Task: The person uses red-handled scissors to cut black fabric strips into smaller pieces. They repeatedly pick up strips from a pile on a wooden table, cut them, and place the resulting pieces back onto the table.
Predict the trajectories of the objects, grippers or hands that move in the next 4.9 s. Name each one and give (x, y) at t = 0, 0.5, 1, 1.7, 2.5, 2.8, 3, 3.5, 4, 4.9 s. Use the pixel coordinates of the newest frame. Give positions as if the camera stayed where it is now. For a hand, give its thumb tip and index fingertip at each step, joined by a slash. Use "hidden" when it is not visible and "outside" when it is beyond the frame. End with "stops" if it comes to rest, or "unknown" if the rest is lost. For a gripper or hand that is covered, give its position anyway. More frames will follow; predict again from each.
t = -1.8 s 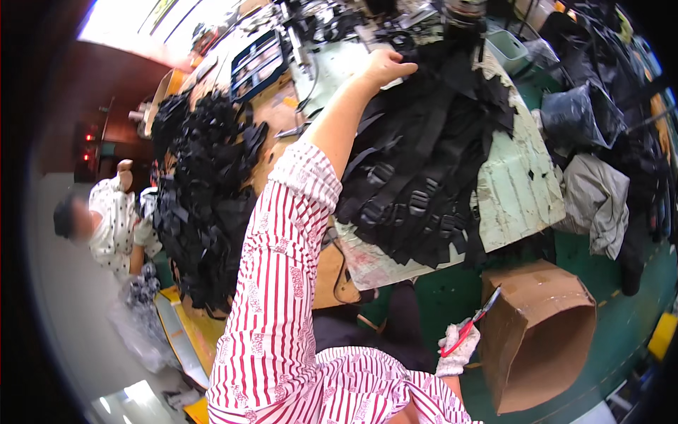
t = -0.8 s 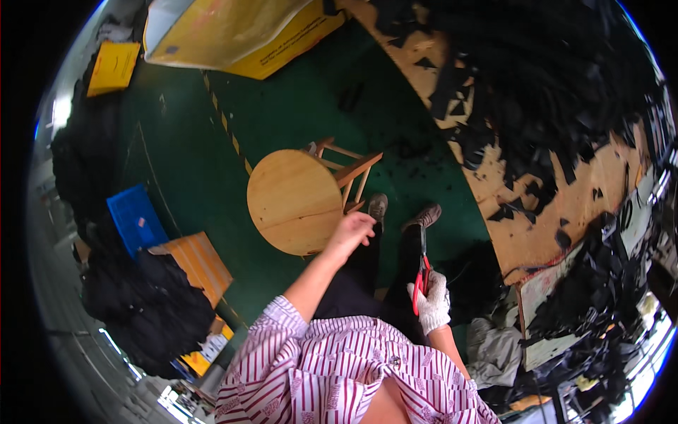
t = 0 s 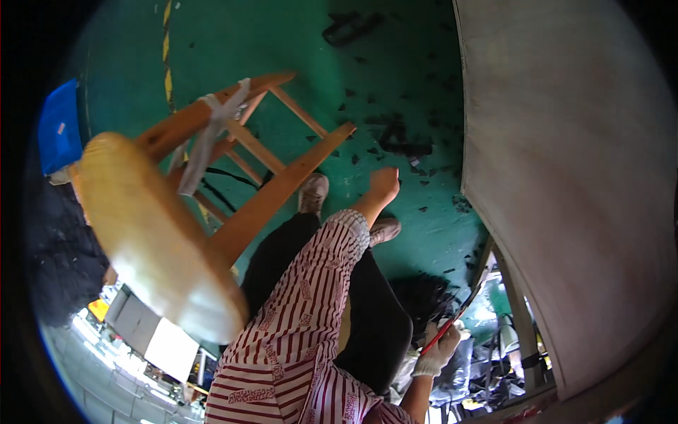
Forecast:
red-handled scissors: (450, 322) (461, 320) (445, 325) (416, 332) outside outside outside outside outside outside
black strap with triangular end: (397, 139) (402, 145) (381, 72) (425, 130) hidden hidden hidden hidden hidden hidden
black fabric strap: (352, 30) (352, 30) (352, 30) (408, 138) hidden hidden hidden hidden hidden hidden
left hand: (394, 178)/(395, 177) (400, 145)/(401, 142) (356, 60)/(337, 36) (412, 142)/(413, 145) unknown
right hand: (430, 327)/(447, 325) (446, 320)/(456, 322) unknown

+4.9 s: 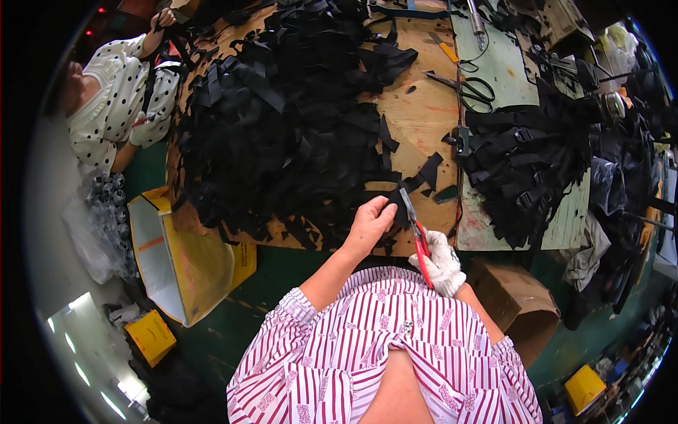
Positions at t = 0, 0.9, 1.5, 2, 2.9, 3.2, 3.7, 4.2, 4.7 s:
red-handled scissors: (416, 231) (440, 226) (453, 221) (440, 226) (431, 229) (431, 230) (429, 230) (431, 227) (457, 207)
bunch of black fabric strips: (400, 199) (429, 192) (434, 177) (429, 179) (429, 205) (427, 210) (428, 211) (429, 208) (400, 169)
left hand: (398, 208)/(398, 214) (414, 205)/(412, 213) (421, 183)/(419, 180) (410, 184)/(409, 173) (416, 203)/(419, 194) (414, 208)/(418, 202) (414, 210)/(418, 205) (415, 211)/(417, 210) (378, 171)/(378, 169)
right hand: (413, 258)/(425, 237) (433, 245)/(434, 239) (442, 241)/(449, 234) (432, 247)/(438, 236) (425, 251)/(432, 236) (424, 255)/(432, 238) (424, 253)/(430, 236) (427, 248)/(431, 234) (447, 224)/(449, 219)

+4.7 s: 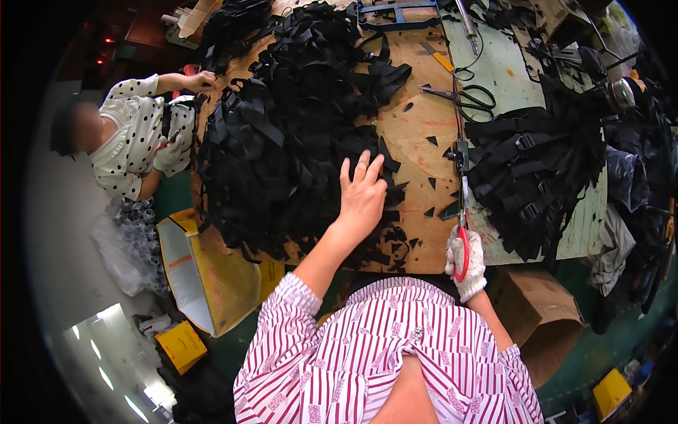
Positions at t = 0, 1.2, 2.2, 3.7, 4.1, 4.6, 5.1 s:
red-handled scissors: (463, 223) (430, 229) (435, 235) (455, 227) (450, 225) (444, 227) (418, 222)
bunch of black fabric strips: (388, 196) (405, 197) (418, 213) (385, 229) (269, 243) (387, 228) (399, 250)
left hand: (380, 193)/(380, 191) (396, 199)/(399, 191) (410, 217)/(413, 209) (371, 232)/(376, 217) (241, 221)/(246, 213) (385, 224)/(385, 232) (414, 270)/(421, 261)
right hand: (452, 241)/(456, 235) (422, 252)/(429, 238) (427, 260)/(440, 235) (446, 244)/(450, 236) (440, 243)/(445, 235) (434, 244)/(439, 237) (410, 252)/(419, 225)

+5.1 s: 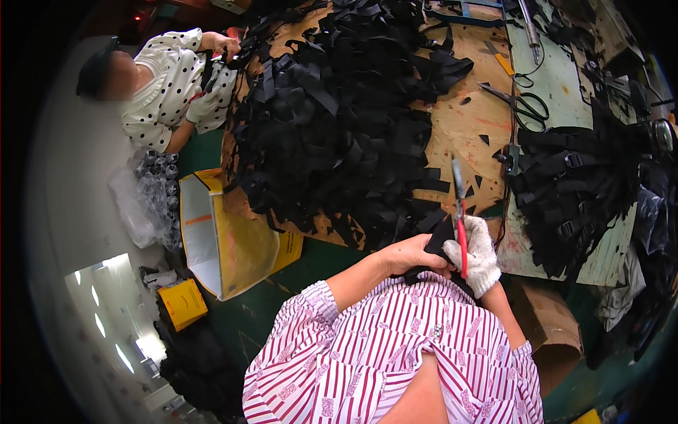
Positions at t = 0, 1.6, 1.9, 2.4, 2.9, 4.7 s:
red-handled scissors: (460, 216) (449, 239) (450, 238) (448, 240) (487, 225) (467, 232)
bunch of black fabric strips: (436, 242) (417, 200) (419, 208) (419, 221) (415, 223) (440, 186)
left hand: (448, 265)/(456, 257) (427, 199)/(426, 196) (427, 212)/(430, 202) (427, 219)/(428, 212) (413, 233)/(416, 211) (448, 193)/(448, 193)
right hand: (447, 245)/(460, 220) (443, 275)/(462, 242) (441, 270)/(457, 246) (442, 266)/(453, 244) (477, 241)/(479, 233) (456, 261)/(471, 237)

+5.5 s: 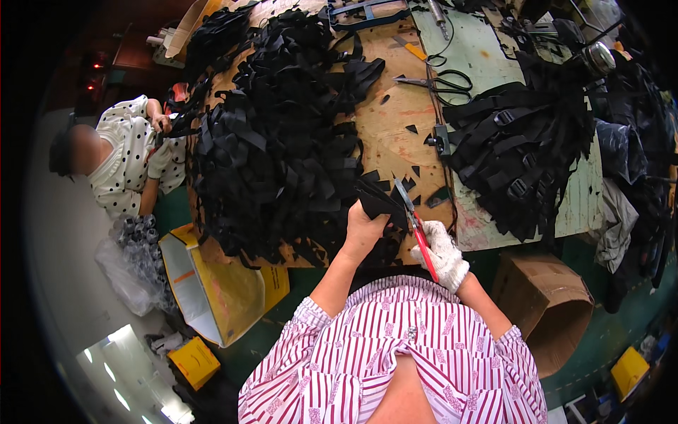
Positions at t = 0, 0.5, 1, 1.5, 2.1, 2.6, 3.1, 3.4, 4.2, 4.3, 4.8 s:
red-handled scissors: (415, 225) (422, 219) (428, 209) (449, 203) (427, 212) (436, 220) (430, 224) (417, 218) (417, 200) (412, 198) (420, 200)
bunch of black fabric strips: (380, 201) (389, 223) (404, 246) (269, 259) (352, 213) (353, 202) (362, 207) (375, 220) (378, 223) (365, 214) (348, 209)
left hand: (387, 208)/(390, 209) (395, 234)/(397, 230) (407, 257)/(406, 241) (269, 249)/(262, 231) (340, 206)/(348, 186) (335, 197)/(343, 188) (340, 210)/(345, 195) (361, 233)/(372, 222) (383, 227)/(390, 210) (380, 222)/(385, 207) (329, 181)/(330, 174)
right hand: (411, 250)/(419, 232) (413, 244)/(420, 231) (414, 241)/(426, 217) (432, 229)/(442, 212) (415, 229)/(431, 223) (417, 239)/(430, 229) (411, 242)/(427, 229) (400, 250)/(417, 220) (398, 217)/(418, 204) (392, 219)/(410, 204) (399, 225)/(414, 208)

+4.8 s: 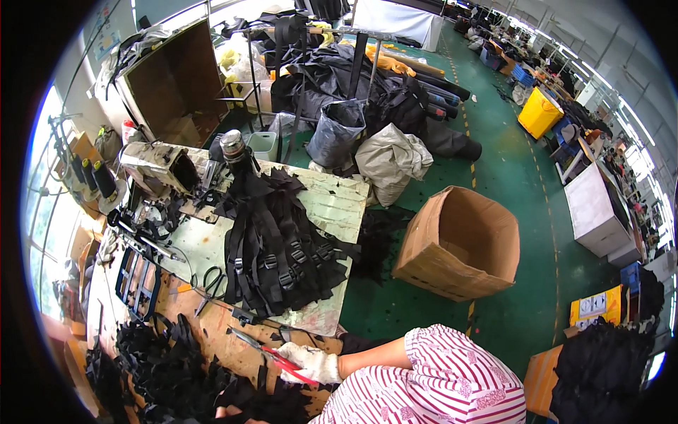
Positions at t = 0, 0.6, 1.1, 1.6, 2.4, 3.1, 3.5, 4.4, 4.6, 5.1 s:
red-handled scissors: (271, 355) (290, 364) (291, 370) (297, 370) (305, 372) (302, 377) (283, 365) (265, 365) (267, 359) (251, 351)
bunch of black fabric strips: (254, 403) (245, 398) (255, 395) (270, 386) (281, 391) (280, 400) (285, 400) outside outside (255, 415)
left hand: (228, 403)/(225, 399) (245, 390)/(245, 388) (256, 386)/(258, 384) (272, 384)/(272, 385) (288, 393)/(278, 392) (288, 402)/(278, 404) (292, 400)/(282, 398) outside outside (252, 409)/(238, 413)
right hand: (282, 377)/(277, 361) (315, 384)/(302, 366) (316, 382)/(295, 363) (316, 382)/(302, 367) (324, 385)/(314, 371) (322, 385)/(311, 379) (297, 378)/(289, 370) (279, 379)/(276, 372) (285, 376)/(276, 363) (267, 370)/(255, 355)

